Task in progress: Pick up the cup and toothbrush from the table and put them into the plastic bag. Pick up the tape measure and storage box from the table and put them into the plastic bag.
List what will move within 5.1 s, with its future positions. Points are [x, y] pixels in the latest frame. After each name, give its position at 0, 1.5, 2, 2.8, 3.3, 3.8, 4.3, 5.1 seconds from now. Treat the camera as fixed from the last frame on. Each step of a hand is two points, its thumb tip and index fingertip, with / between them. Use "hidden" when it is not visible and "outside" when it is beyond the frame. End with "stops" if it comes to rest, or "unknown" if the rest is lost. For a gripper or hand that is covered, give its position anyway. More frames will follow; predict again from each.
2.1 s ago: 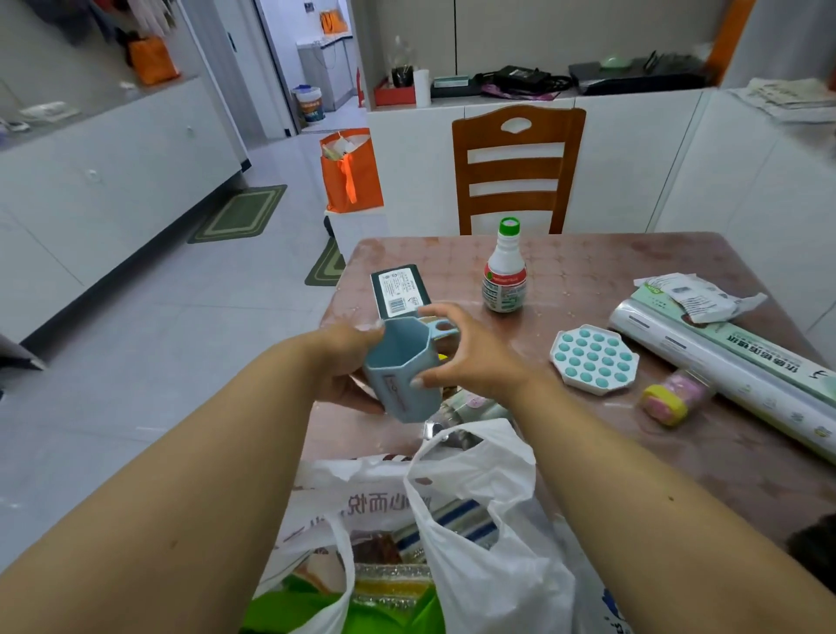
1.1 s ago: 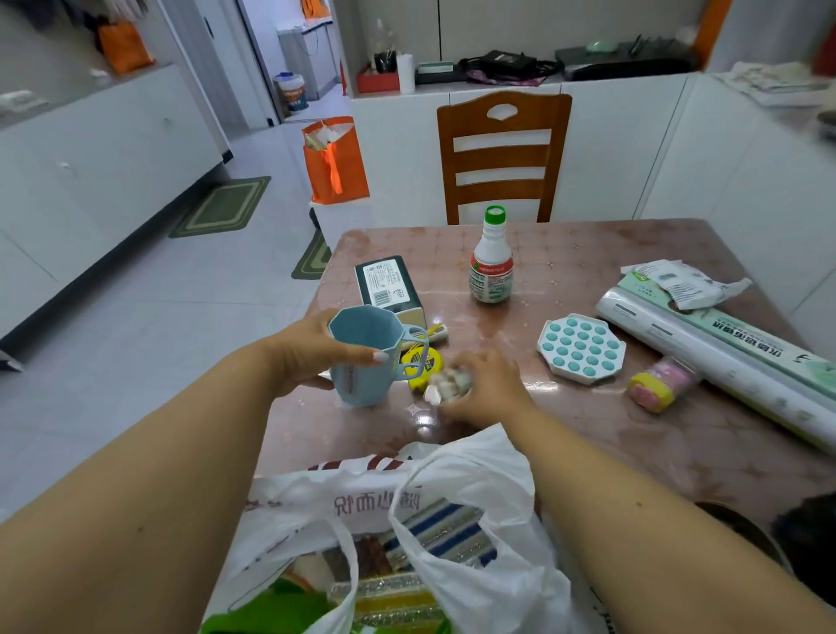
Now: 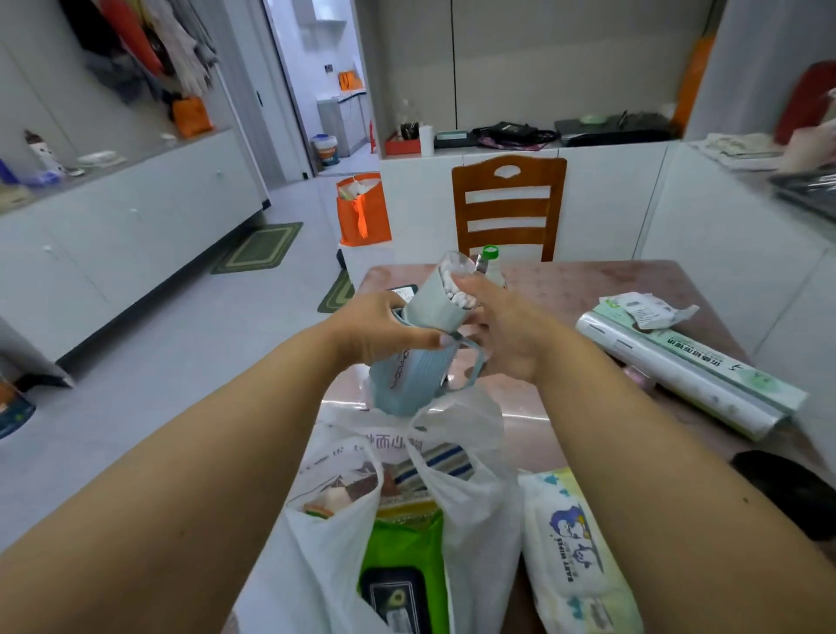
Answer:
light blue plastic cup: [411, 366] [392, 461] [371, 464] [347, 468] stops
pale green cup with wrapped white items: [439, 298] [387, 440] [270, 523] hidden hidden hidden hidden hidden
white plastic shopping bag: [392, 523] [372, 541] [361, 507] [407, 497] stops
yellow tape measure: [429, 363] [429, 363] [429, 363] [429, 363] [429, 363] [421, 375] [428, 360] [494, 340]
white-handled brush in clear wrap: [380, 361] [380, 361] [380, 361] [380, 361] [380, 361] [380, 361] [384, 354] [431, 295]
left hand: [449, 335]/[427, 315] [236, 453]/[277, 438] [31, 406]/[163, 396] [286, 374]/[282, 467] [400, 291]/[391, 323] [393, 334]/[386, 353] [387, 346]/[366, 353] [399, 274]/[397, 295]
right hand: [447, 274]/[439, 291] [392, 431]/[407, 369] [268, 553]/[261, 475] [399, 312]/[401, 326] [425, 357]/[436, 342] [414, 396]/[427, 360] [427, 376]/[434, 348] [485, 369]/[487, 355]

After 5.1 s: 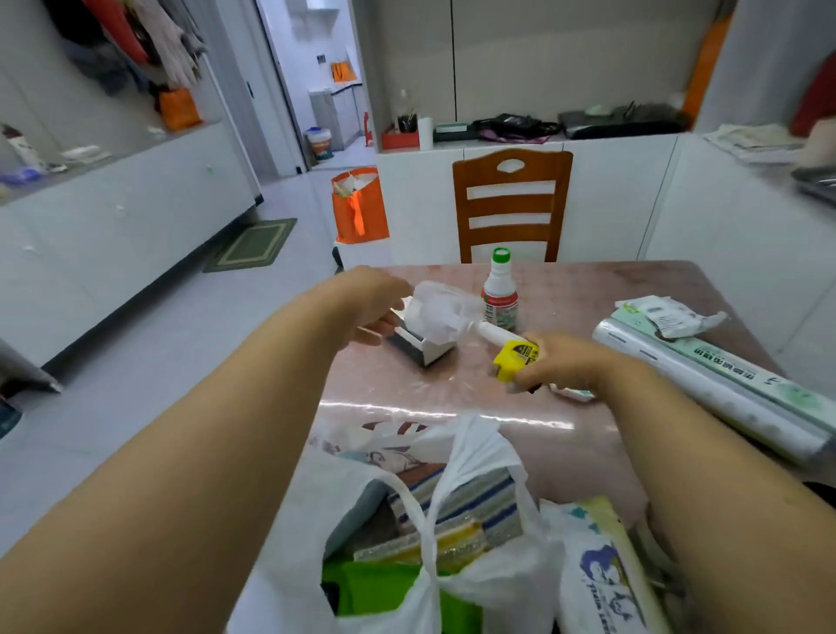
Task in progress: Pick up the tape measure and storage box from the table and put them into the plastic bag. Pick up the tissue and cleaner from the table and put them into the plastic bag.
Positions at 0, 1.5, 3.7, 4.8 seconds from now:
white plastic shopping bag: [405, 536] [400, 588] outside outside
yellow tape measure: [516, 359] [466, 537] hidden outside
white-handled brush in clear wrap: [451, 316] [450, 547] hidden hidden
yellow wet wipes pack: [601, 573] [601, 573] [601, 573] outside
left hand: [408, 287]/[406, 310] [288, 497]/[335, 493] [611, 521]/[549, 544] outside
right hand: [507, 394]/[506, 374] [436, 566]/[409, 493] outside outside

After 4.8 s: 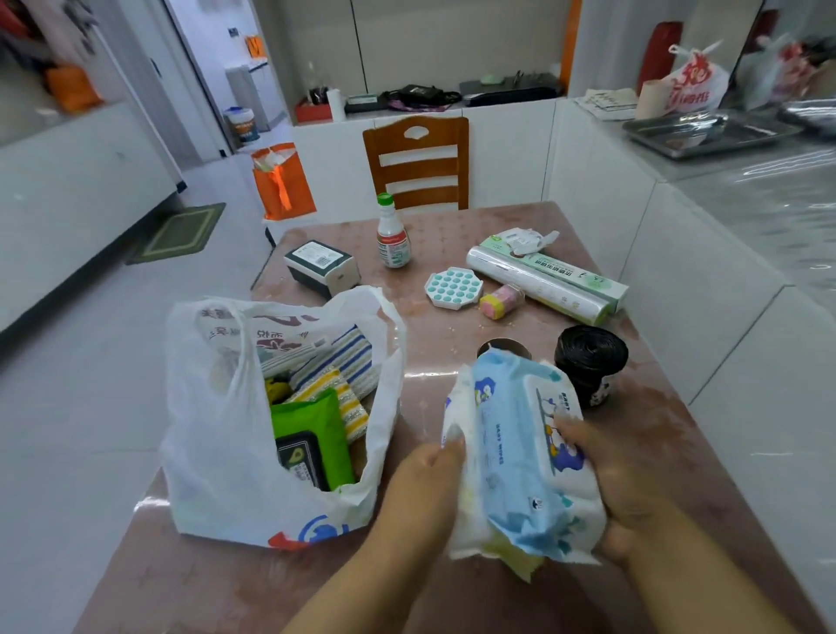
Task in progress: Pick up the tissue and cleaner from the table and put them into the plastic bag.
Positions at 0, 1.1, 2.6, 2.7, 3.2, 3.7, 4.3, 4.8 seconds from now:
white plastic shopping bag: [281, 418] [265, 420] [287, 423] [285, 410] [359, 353] [371, 367] stops
blue wet wipes pack: [533, 451] [238, 391] [322, 353] stops
yellow wet wipes pack: [473, 490] [285, 357] [408, 317] stops
white cleaner bottle with green cap: [392, 237] [392, 237] [392, 237] [392, 237] [392, 237] [392, 237] [392, 237] [382, 175]
left hand: [457, 426]/[475, 461] [40, 249]/[148, 291] [68, 205]/[145, 252] [64, 174]/[145, 228] [196, 196]/[199, 231] [254, 129]/[259, 169] [350, 208]/[352, 225] [320, 187]/[325, 202]
right hand: [562, 448]/[509, 422] [217, 358]/[253, 376] [276, 303]/[303, 275] [312, 244]/[322, 224] [398, 188]/[391, 207] [427, 126]/[440, 162] [392, 209]/[388, 182] [366, 133]/[375, 128]

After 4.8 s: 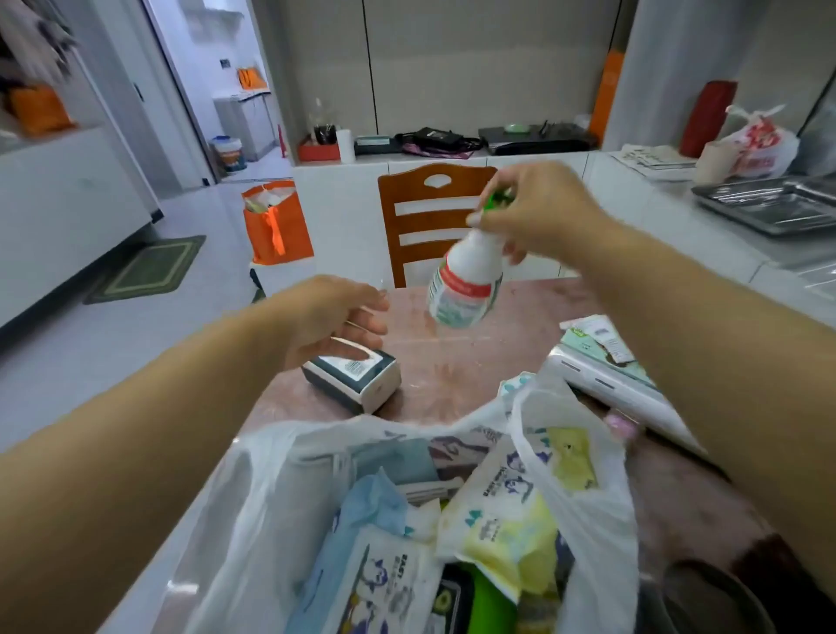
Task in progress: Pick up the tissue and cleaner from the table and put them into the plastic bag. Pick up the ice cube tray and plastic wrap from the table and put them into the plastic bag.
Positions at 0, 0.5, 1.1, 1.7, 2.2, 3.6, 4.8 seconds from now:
white plastic shopping bag: [418, 536] [418, 536] [418, 517] [439, 502] stops
white cleaner bottle with green cap: [469, 271] [458, 489] [417, 496] [457, 454] stops
white printed packet: [601, 336] [601, 336] [601, 336] [601, 336] [591, 316] [520, 320] [442, 514]
white and teal ice cube tray: [516, 386] [516, 386] [516, 386] [516, 386] [516, 386] [512, 251] [396, 628]
left hand: [384, 294]/[387, 315] [281, 484]/[292, 424] [292, 359]/[286, 390] [630, 320]/[627, 346] [531, 278]/[515, 307] [523, 186]/[522, 229] [419, 267]/[344, 212]
right hand: [468, 219]/[478, 210] [458, 407]/[471, 391] [456, 508]/[426, 485] [683, 321]/[677, 335] [602, 305]/[601, 306] [526, 242]/[519, 255] [643, 361]/[653, 369]

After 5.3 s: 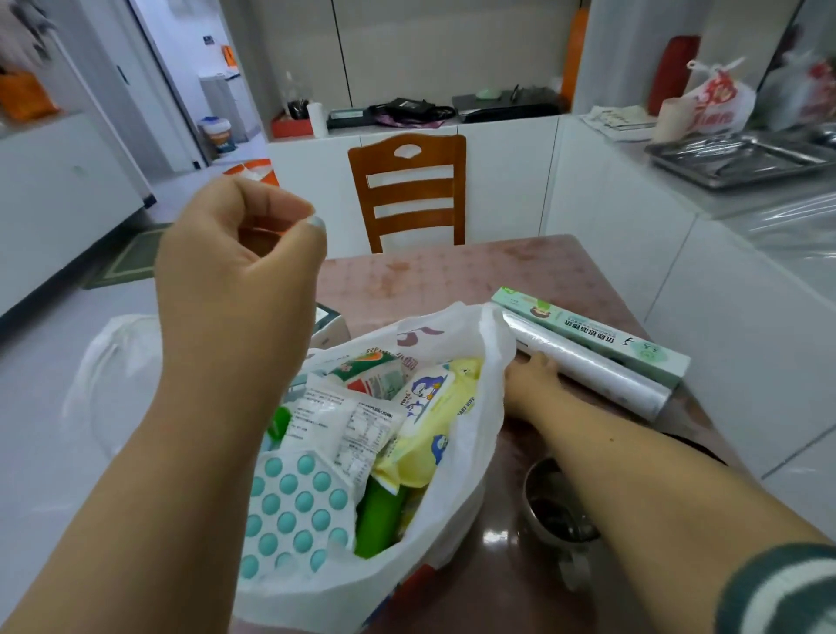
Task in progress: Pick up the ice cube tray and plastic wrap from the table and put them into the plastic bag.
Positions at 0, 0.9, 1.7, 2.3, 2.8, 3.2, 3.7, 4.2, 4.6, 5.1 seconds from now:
white plastic shopping bag: [353, 477] [353, 477] [353, 477] [340, 486] [331, 479] [328, 486] [325, 484] [322, 481] [348, 512] [348, 512]
small pink container with yellow lid: [461, 400] [193, 485] [199, 476] [203, 470] stops
smoky transparent mug: [564, 510] hidden [567, 489] [318, 437] [318, 507] [409, 347] [357, 360] [379, 372] [415, 365] [415, 365]
left hand: [315, 213]/[318, 201] outside [273, 302]/[286, 296] [146, 357]/[142, 350] [181, 288]/[164, 273] [139, 281]/[136, 283] [145, 284]/[144, 285] [172, 285]/[168, 288] [401, 320]/[401, 319] [397, 388]/[404, 392]
right hand: [485, 404]/[499, 374] [183, 469]/[194, 387] [549, 511]/[565, 445] [311, 423]/[338, 389] [240, 502]/[302, 408] [380, 363]/[395, 323] [362, 393]/[315, 334] [374, 405]/[346, 345] [543, 326]/[538, 302] [638, 451]/[664, 410]

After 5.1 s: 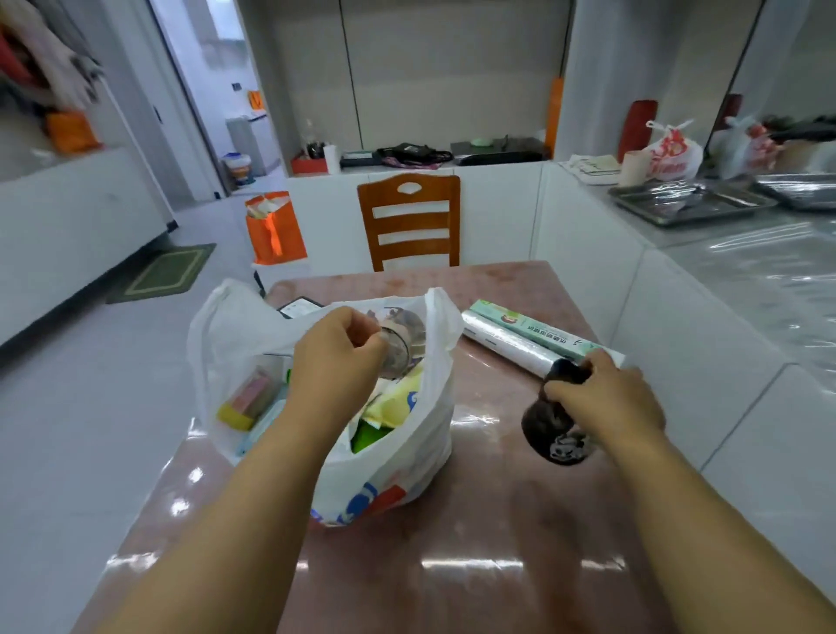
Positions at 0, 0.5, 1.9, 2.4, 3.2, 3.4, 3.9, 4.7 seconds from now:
white plastic shopping bag: [346, 405] [326, 413] [347, 419] [347, 419] [347, 419] [347, 419] [338, 413] [370, 382]
black roll of garbage bags: [562, 418] [293, 351] [289, 360] stops
dark green and white tissue pack: [300, 309] [300, 309] [300, 309] [302, 315] [318, 231] [325, 266] [280, 414] [345, 326]
left hand: [378, 330]/[382, 332] [235, 301]/[191, 293] [238, 261]/[243, 271] [300, 305]/[315, 320] [273, 212]/[285, 248] [271, 274]/[241, 279] [219, 294]/[214, 296] [202, 188]/[200, 200]
right hand: [547, 393]/[573, 371] [302, 309]/[336, 311] [303, 221]/[327, 242] [309, 294]/[319, 308] [329, 203]/[347, 207] [346, 235]/[366, 239] [310, 396]/[304, 376] [462, 160]/[459, 147]

